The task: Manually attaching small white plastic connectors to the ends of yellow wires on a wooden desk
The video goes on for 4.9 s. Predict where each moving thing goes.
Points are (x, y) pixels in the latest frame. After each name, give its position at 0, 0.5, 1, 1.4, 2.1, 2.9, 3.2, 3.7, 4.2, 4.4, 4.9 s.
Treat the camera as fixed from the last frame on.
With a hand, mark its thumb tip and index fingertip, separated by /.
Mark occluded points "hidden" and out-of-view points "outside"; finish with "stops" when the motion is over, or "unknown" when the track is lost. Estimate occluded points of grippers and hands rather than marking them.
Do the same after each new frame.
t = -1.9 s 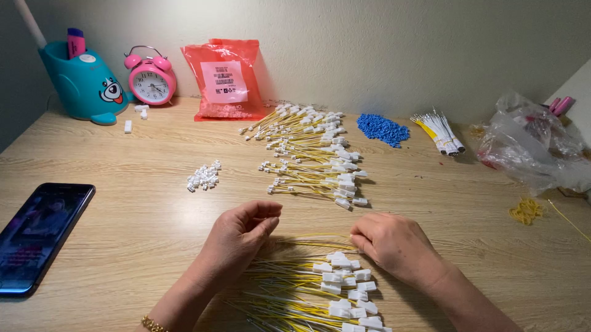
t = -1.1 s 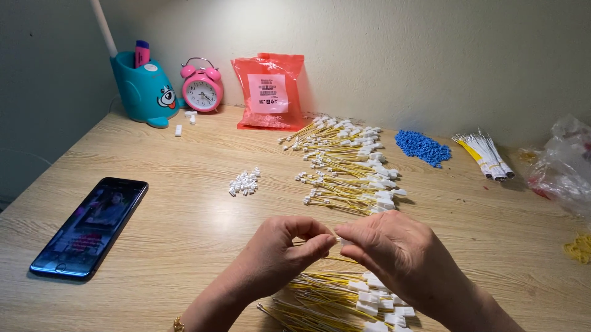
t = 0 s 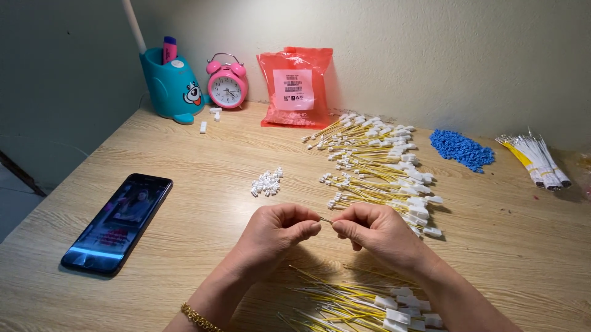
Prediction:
left hand: (320, 228)/(320, 223) (318, 222)/(320, 228) (321, 221)/(323, 229) (322, 221)/(324, 227) (323, 222)/(323, 232) (323, 216)/(326, 227) (326, 223)/(328, 228) (327, 226)/(328, 227) (325, 223)/(326, 227) (319, 217)/(322, 218) (325, 222)/(324, 229)

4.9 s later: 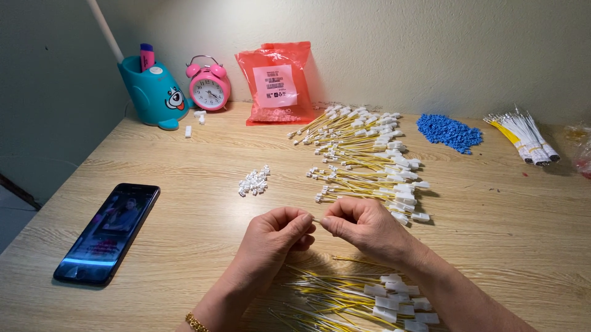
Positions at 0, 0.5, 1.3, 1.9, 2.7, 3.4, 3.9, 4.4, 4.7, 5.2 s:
yellow and white wire pair with white plug: (319, 219) (322, 220) (315, 228) (321, 225) (324, 231) (327, 227) (326, 230) (327, 225) stops
small white plastic connector: hidden hidden (247, 194) (294, 217) (315, 231) (316, 230) (316, 229) (315, 224) stops
left hand: (310, 217)/(310, 223) (276, 198)/(277, 195) (249, 210)/(249, 195) (298, 216)/(296, 209) (319, 239)/(316, 226) (318, 237)/(320, 225) (317, 236)/(313, 227) (311, 225)/(309, 219) stops
right hand: (322, 222)/(324, 229) (325, 220)/(329, 229) (319, 228)/(324, 238) (325, 225)/(326, 233) (327, 230)/(336, 240) (331, 226)/(339, 234) (327, 230)/(338, 239) (331, 224)/(340, 232) stops

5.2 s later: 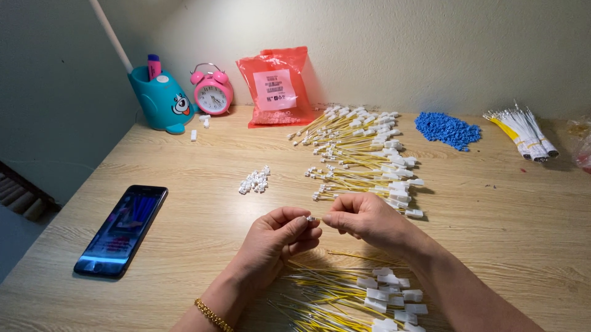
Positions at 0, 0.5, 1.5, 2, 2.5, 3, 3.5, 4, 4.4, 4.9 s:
yellow and white wire pair with white plug: (321, 219) (321, 221) (319, 222) (318, 222) (345, 190) (363, 206) hidden hidden hidden hidden
yellow and white wire pair with white plug: (362, 257) (362, 257) (362, 257) (362, 257) (362, 257) (369, 259) (331, 235) (329, 227) (325, 233) (323, 227)
small white plastic connector: (310, 219) (309, 219) (311, 221) (311, 220) (323, 188) hidden hidden hidden hidden hidden
left hand: (305, 221)/(306, 217) (304, 221)/(305, 217) (309, 223)/(310, 215) (310, 222)/(308, 214) (297, 213)/(296, 199) (298, 220)/(303, 208) (335, 245)/(326, 214) (320, 231)/(312, 218) (323, 235)/(318, 237) (300, 228)/(302, 234)
right hand: (326, 219)/(332, 226) (322, 220)/(332, 228) (323, 226)/(327, 230) (318, 222)/(321, 228) (342, 193)/(334, 186) (413, 273)/(410, 264) (358, 238)/(353, 222) (354, 231)/(352, 217) (349, 236)/(345, 225) (350, 221)/(348, 218)

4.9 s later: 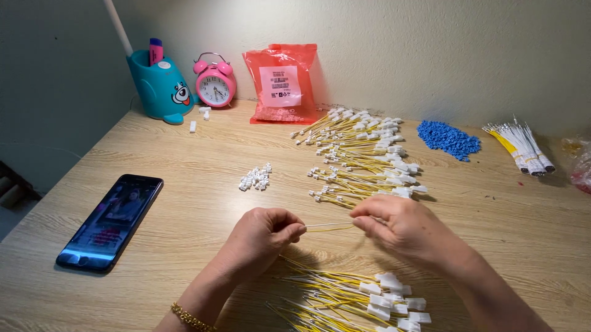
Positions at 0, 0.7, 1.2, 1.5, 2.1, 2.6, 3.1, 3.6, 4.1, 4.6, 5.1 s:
yellow and white wire pair with white plug: (331, 227) (314, 225) (312, 225) (314, 221) (312, 225) (318, 218) (318, 218) (317, 221) stops
left hand: (303, 228)/(303, 234) (298, 212)/(304, 222) (308, 224)/(311, 222) (302, 217)/(308, 213) (303, 217)/(305, 228) (302, 217)/(307, 222) (305, 227)/(310, 222) (307, 226)/(309, 228) (308, 219)/(311, 222) (311, 222)/(311, 223) (305, 216)/(305, 218)
right hand: (356, 223)/(353, 220) (319, 229)/(322, 239) (316, 228)/(313, 232) (319, 223)/(318, 230) (317, 227)/(315, 230) (322, 219)/(322, 225) (322, 220)/(322, 224) (320, 222)/(322, 227) stops

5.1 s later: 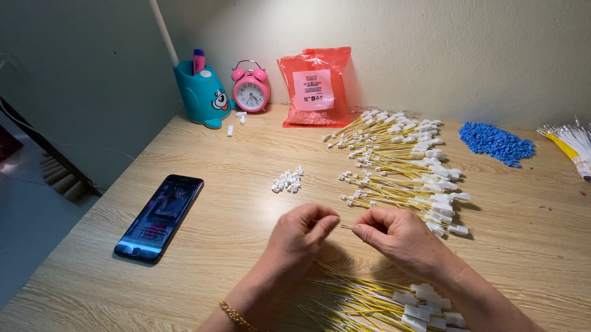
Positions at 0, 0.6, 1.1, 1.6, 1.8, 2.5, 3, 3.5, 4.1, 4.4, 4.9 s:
small white plastic connector: hidden (289, 191) (292, 208) (327, 203) (334, 210) (344, 221) (343, 221) (346, 223) (350, 227) (350, 226) (345, 219)
left hand: (337, 220)/(336, 222) (273, 212)/(289, 192) (295, 217)/(291, 211) (329, 203)/(331, 199) (331, 206)/(339, 202) (340, 220)/(346, 216) (339, 219)/(346, 216) (341, 222)/(347, 218) (346, 225)/(352, 221) (346, 224)/(352, 222) (343, 219)/(346, 215)

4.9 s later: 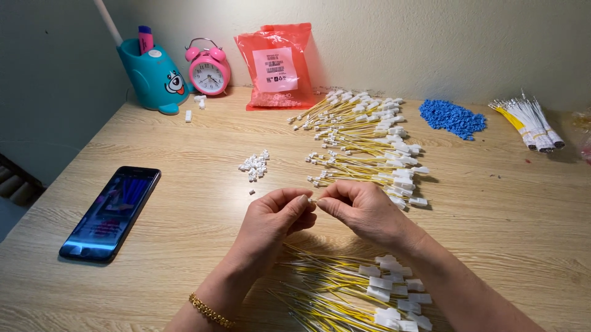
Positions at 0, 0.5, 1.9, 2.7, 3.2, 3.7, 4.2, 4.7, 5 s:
yellow and white wire pair with white plug: (316, 202) (317, 202) (342, 197) (342, 197) (342, 197) hidden hidden hidden hidden
yellow and white wire pair with white plug: hidden hidden (331, 223) (332, 221) (330, 205) (308, 212) (313, 205) stops
left hand: (307, 199)/(311, 195) (310, 200)/(312, 201) (341, 228)/(337, 212) (297, 207)/(302, 214) (302, 204)/(306, 205) (303, 207)/(308, 205) (298, 200)/(301, 190) (301, 200)/(305, 202) (299, 197)/(304, 205)
right hand: (319, 203)/(315, 207) (319, 203)/(317, 206) (361, 225)/(353, 205) (378, 229)/(367, 209) (369, 201)/(363, 182) (313, 213)/(310, 204) (321, 206)/(317, 209) (321, 212)/(317, 211) (318, 205)/(316, 205)

